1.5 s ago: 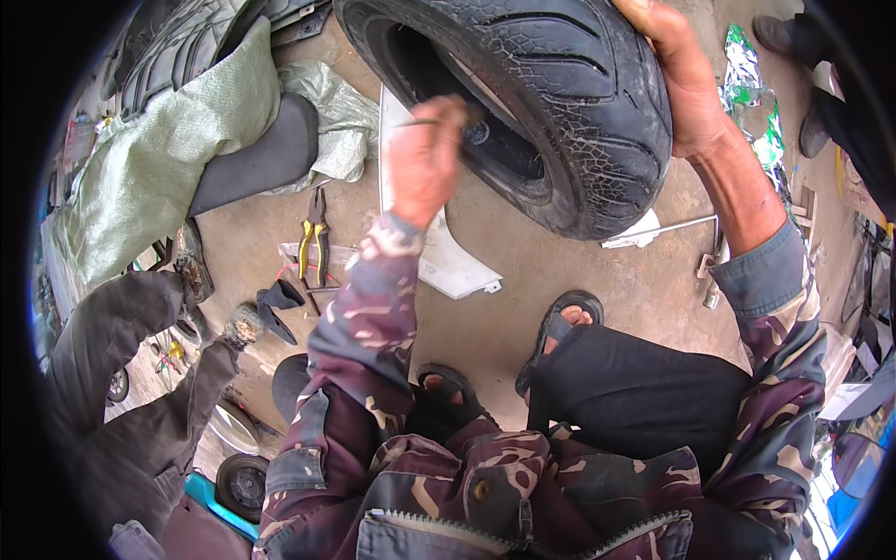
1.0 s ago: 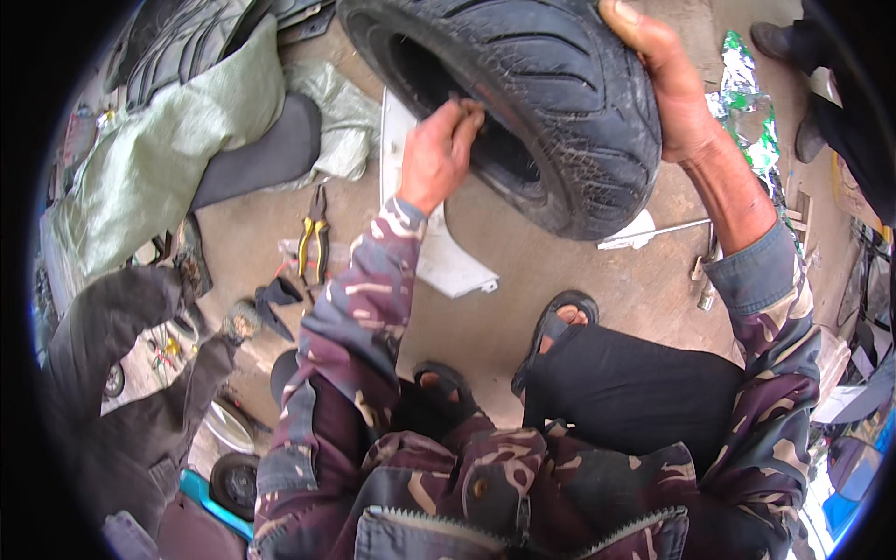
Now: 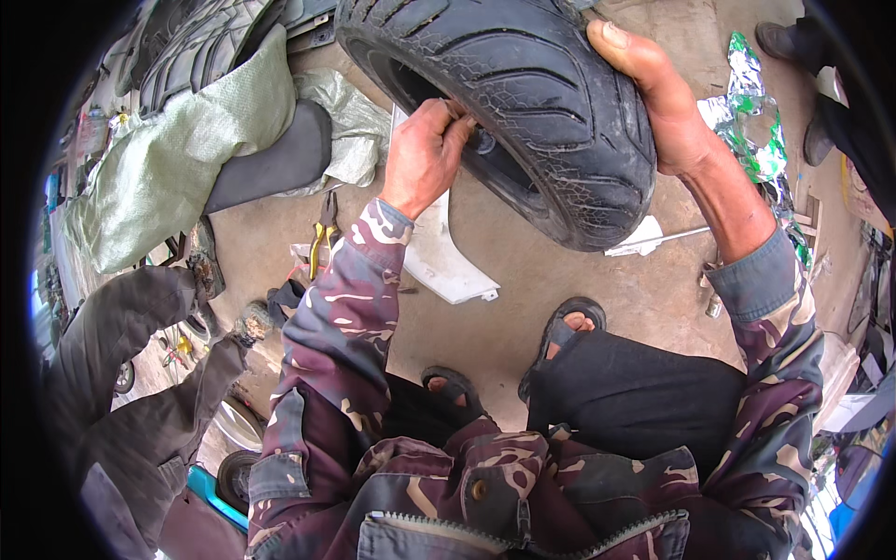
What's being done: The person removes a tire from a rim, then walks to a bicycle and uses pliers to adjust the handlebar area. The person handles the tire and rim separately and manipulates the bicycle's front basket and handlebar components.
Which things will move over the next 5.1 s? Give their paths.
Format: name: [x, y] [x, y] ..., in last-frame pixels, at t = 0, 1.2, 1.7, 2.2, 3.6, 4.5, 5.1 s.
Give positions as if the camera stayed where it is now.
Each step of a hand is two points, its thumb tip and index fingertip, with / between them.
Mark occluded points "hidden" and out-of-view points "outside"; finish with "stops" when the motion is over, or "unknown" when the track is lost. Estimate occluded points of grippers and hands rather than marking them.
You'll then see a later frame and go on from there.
black scooter tire: [525, 104] [524, 108] [524, 102] [570, 82] [532, 100] [526, 92] [535, 101]
small metal patch roller tool: [456, 115] [469, 129] [468, 134] [439, 132] [422, 120] [456, 133] [438, 120]
left hand: [464, 121]/[463, 112] [466, 131]/[464, 121] [480, 122]/[477, 116] [443, 124]/[446, 112] [457, 122]/[458, 114] [471, 133]/[473, 121] [459, 122]/[456, 121]
right hand: [604, 28]/[543, 55] [618, 22]/[563, 47] [611, 19]/[548, 44] [646, 9]/[586, 23] [612, 12]/[546, 37] [605, 8]/[538, 38] [618, 12]/[554, 34]

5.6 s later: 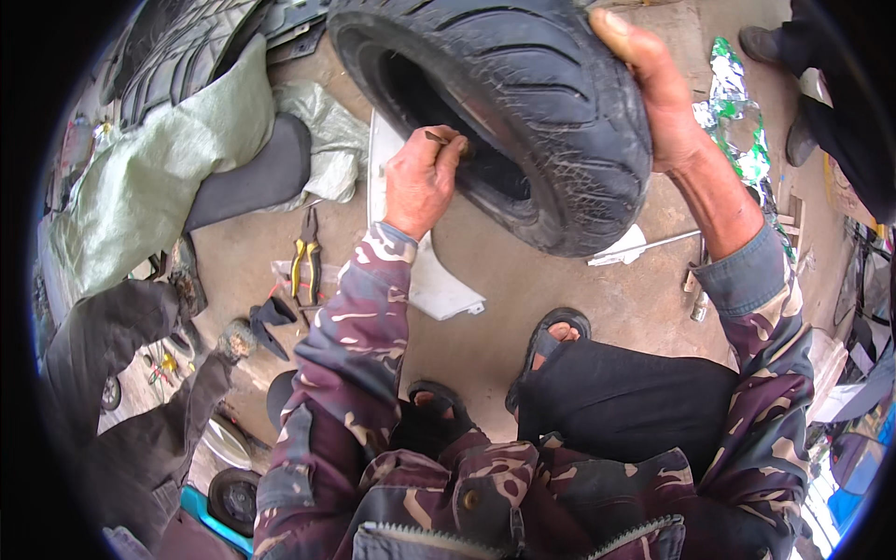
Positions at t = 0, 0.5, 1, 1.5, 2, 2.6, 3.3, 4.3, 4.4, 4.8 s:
black scooter tire: [521, 111] [552, 99] [540, 110] [536, 116] [516, 111] [521, 115] [513, 113] [509, 119] stops
small metal patch roller tool: [444, 141] [412, 139] [427, 139] [423, 135] [458, 139] [434, 136] [422, 121] [415, 128] [420, 130] [426, 137]
left hand: [459, 139]/[454, 138] [419, 137]/[418, 129] [433, 137]/[436, 129] [436, 131]/[434, 125] [469, 142]/[466, 138] [452, 142]/[451, 130] [435, 133]/[434, 124] [439, 140]/[438, 132] [443, 139]/[442, 132] [451, 139]/[448, 133]
right hand: [589, 16]/[556, 7] [658, 16]/[566, 19] [594, 16]/[554, 21] [589, 12]/[541, 22] [568, 18]/[549, 8] [573, 20]/[533, 28] [567, 16]/[529, 23] [613, 30]/[545, 52] [613, 29]/[545, 51] [604, 23]/[538, 49]

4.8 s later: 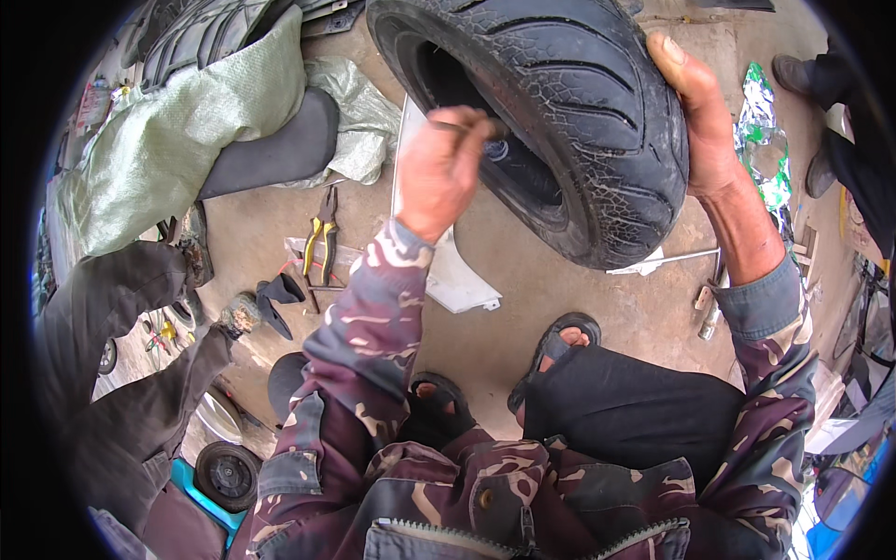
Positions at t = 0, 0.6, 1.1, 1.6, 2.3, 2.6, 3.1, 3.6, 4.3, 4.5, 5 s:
small metal patch roller tool: [462, 127] [476, 128] [458, 116] [495, 146] [495, 133] [481, 146] [478, 126] [462, 112] [472, 122] [477, 128] [450, 122]
left hand: [487, 133]/[485, 126] [485, 136]/[485, 127] [481, 131]/[482, 120] [493, 145]/[492, 137] [493, 135]/[494, 126] [489, 136]/[490, 130] [483, 132]/[485, 125] [469, 123]/[473, 115] [483, 136]/[482, 127] [475, 139]/[476, 126] [475, 136]/[476, 124]

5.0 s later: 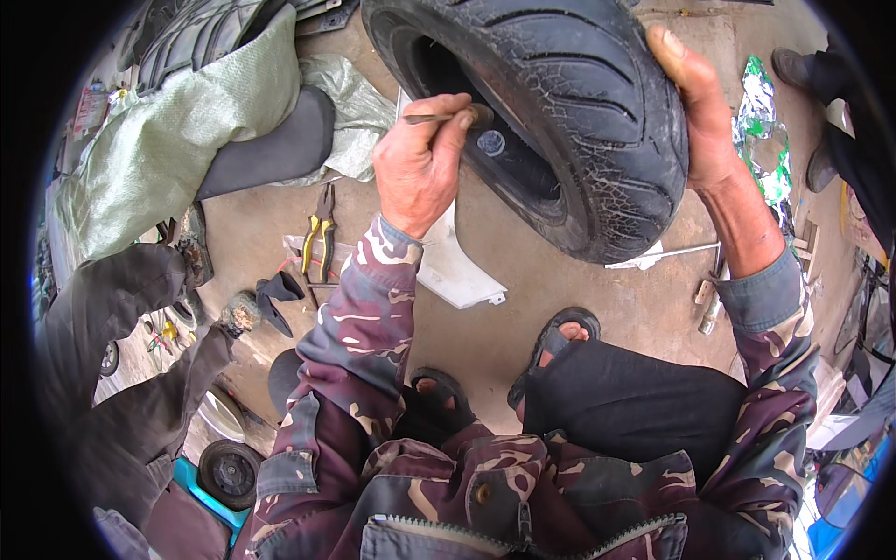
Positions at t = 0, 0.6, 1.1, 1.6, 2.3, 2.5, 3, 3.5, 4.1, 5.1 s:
small metal patch roller tool: [445, 118] [501, 142] [463, 115] [487, 136] [476, 134] [451, 110] [462, 126] [484, 129] [448, 107] [475, 120]
left hand: [471, 131]/[472, 119] [499, 147]/[506, 135] [475, 130]/[479, 115] [486, 139]/[490, 123] [471, 138]/[474, 128] [465, 123]/[461, 116] [481, 130]/[478, 122] [486, 138]/[488, 127] [469, 122]/[469, 114] [481, 136]/[481, 127]
right hand: [666, 33]/[593, 48] [663, 33]/[593, 44] [647, 42]/[587, 58] [647, 31]/[581, 37] [654, 39]/[584, 50] [667, 39]/[597, 46] [657, 34]/[585, 39] [634, 26]/[568, 30] [625, 30]/[570, 30] [655, 30]/[585, 42]

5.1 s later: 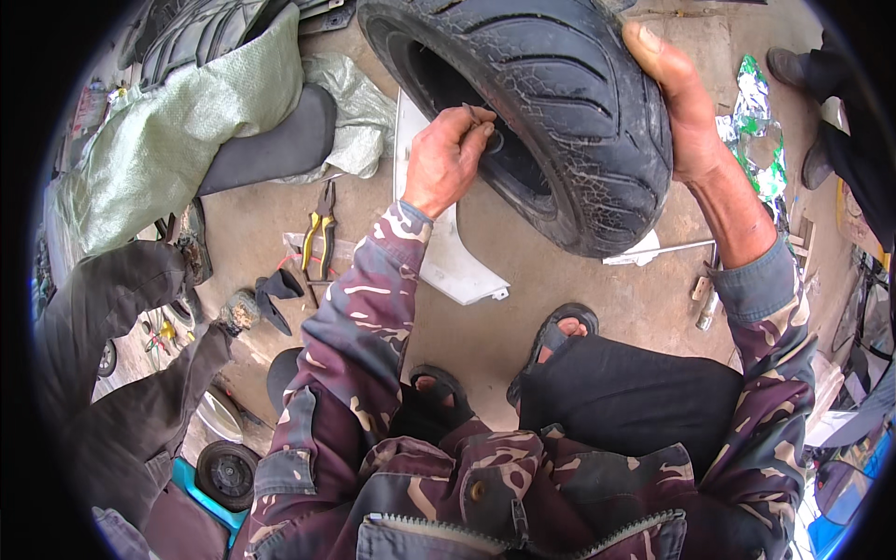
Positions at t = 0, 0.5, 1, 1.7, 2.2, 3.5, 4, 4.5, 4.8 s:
small metal patch roller tool: [475, 118] [492, 136] [470, 117] [468, 111] [467, 116] [503, 134] [465, 112] [476, 124] [460, 114]
left hand: [481, 133]/[481, 124] [494, 133]/[493, 125] [481, 119]/[480, 113] [478, 121]/[478, 115] [478, 124]/[476, 118] [497, 138]/[499, 127] [479, 128]/[482, 116] [488, 131]/[492, 120] [474, 128]/[476, 117]
right hand: [648, 29]/[581, 41] [665, 27]/[584, 34] [623, 33]/[578, 23] [625, 30]/[564, 34] [655, 27]/[580, 39] [621, 26]/[576, 19] [617, 19]/[574, 22] [614, 19]/[580, 15] [616, 27]/[585, 14]

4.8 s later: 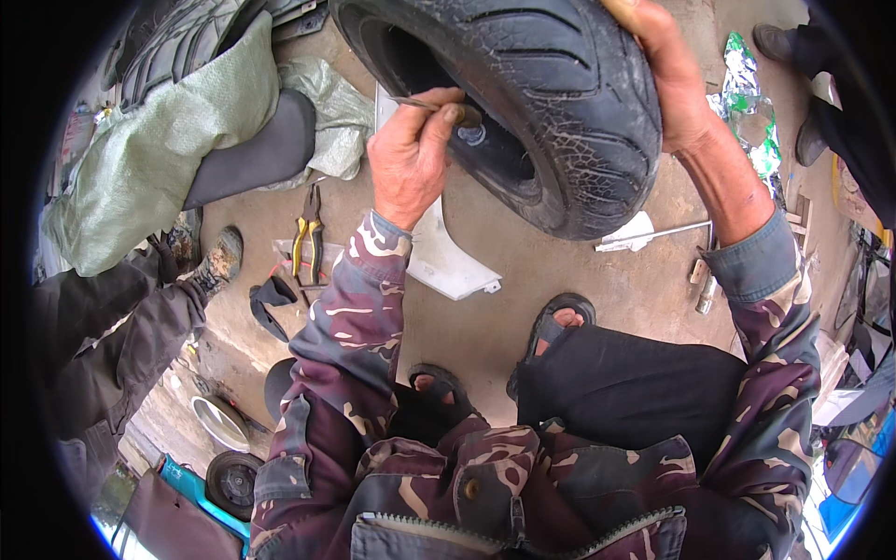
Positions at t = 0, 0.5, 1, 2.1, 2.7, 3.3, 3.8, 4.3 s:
small metal patch roller tool: [437, 108] [466, 126] [446, 115] [461, 121] [471, 121] [423, 104] [468, 126] [443, 115]
left hand: [452, 121]/[454, 109] [465, 118]/[467, 107] [460, 127]/[461, 115] [466, 129]/[466, 122] [470, 128]/[470, 114] [445, 116]/[447, 107] [460, 125]/[464, 112] [453, 121]/[453, 111]
right hand: [586, 3]/outside outside [584, 0]/outside [616, 13]/[545, 37] [609, 9]/[549, 24] [607, 1]/[542, 17] outside/[551, 18] [602, 3]/[551, 9]

